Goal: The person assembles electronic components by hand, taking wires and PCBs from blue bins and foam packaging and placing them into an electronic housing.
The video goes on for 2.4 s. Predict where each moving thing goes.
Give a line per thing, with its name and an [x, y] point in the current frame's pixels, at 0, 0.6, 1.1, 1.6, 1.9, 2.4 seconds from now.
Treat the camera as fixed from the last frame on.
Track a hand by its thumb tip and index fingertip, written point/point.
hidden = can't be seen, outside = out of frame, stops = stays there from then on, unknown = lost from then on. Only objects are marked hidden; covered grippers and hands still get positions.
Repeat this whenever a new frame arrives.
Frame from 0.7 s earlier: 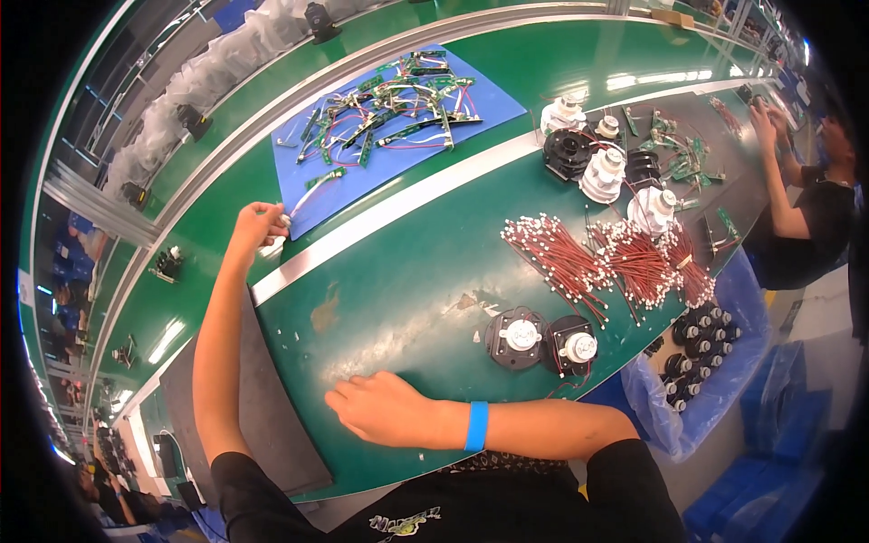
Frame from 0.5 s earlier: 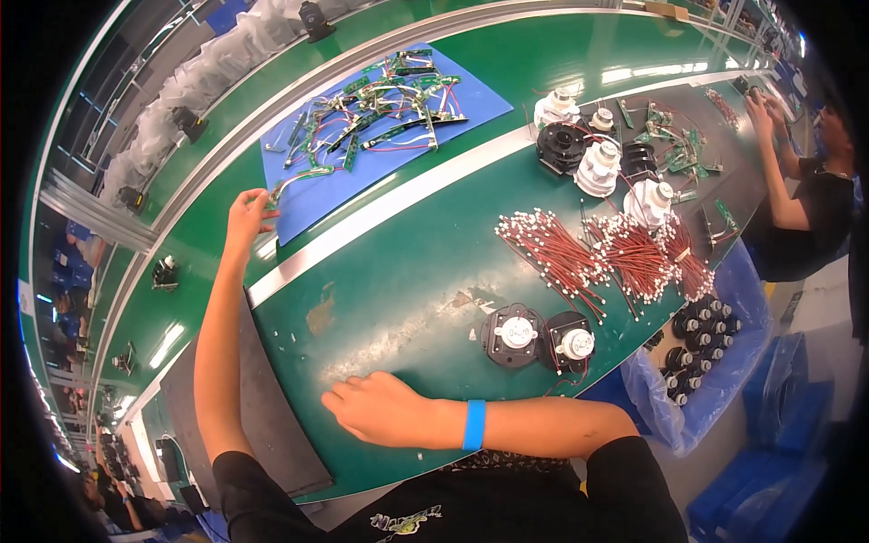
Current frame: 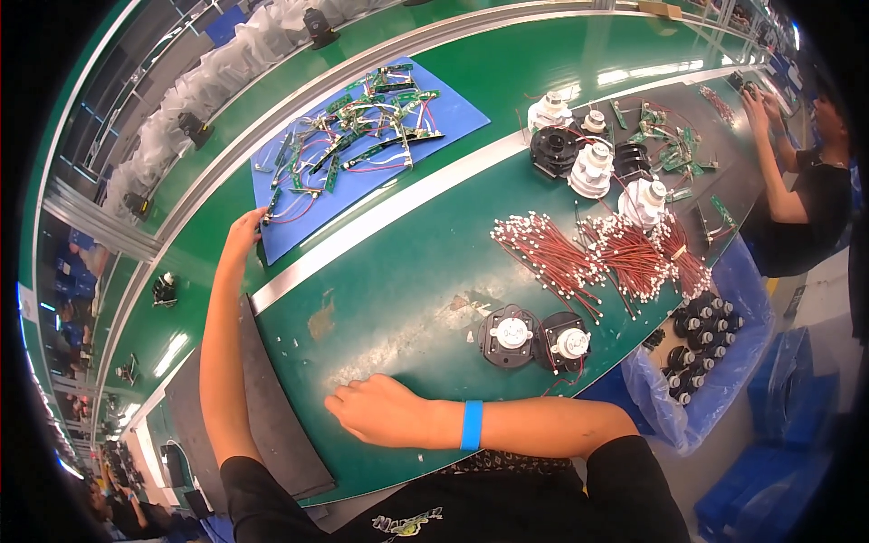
blue foam sheet with circuit boards: [356, 147] [356, 147] [337, 158] [210, 306] [179, 377] [190, 488]
small green circuit board with red and white wires: [285, 200] [287, 206] [280, 197] [215, 307] [189, 409] [214, 462]
left hand: [258, 211]/[264, 208] [242, 206]/[255, 222] [254, 199]/[272, 203] [180, 310]/[192, 306] [164, 411]/[177, 407] [189, 447]/[201, 444]
right hand: [349, 417]/[349, 409] [348, 417]/[351, 410] [352, 411]/[354, 403] [321, 382]/[310, 361] [369, 278]/[371, 231] [322, 377]/[323, 379]

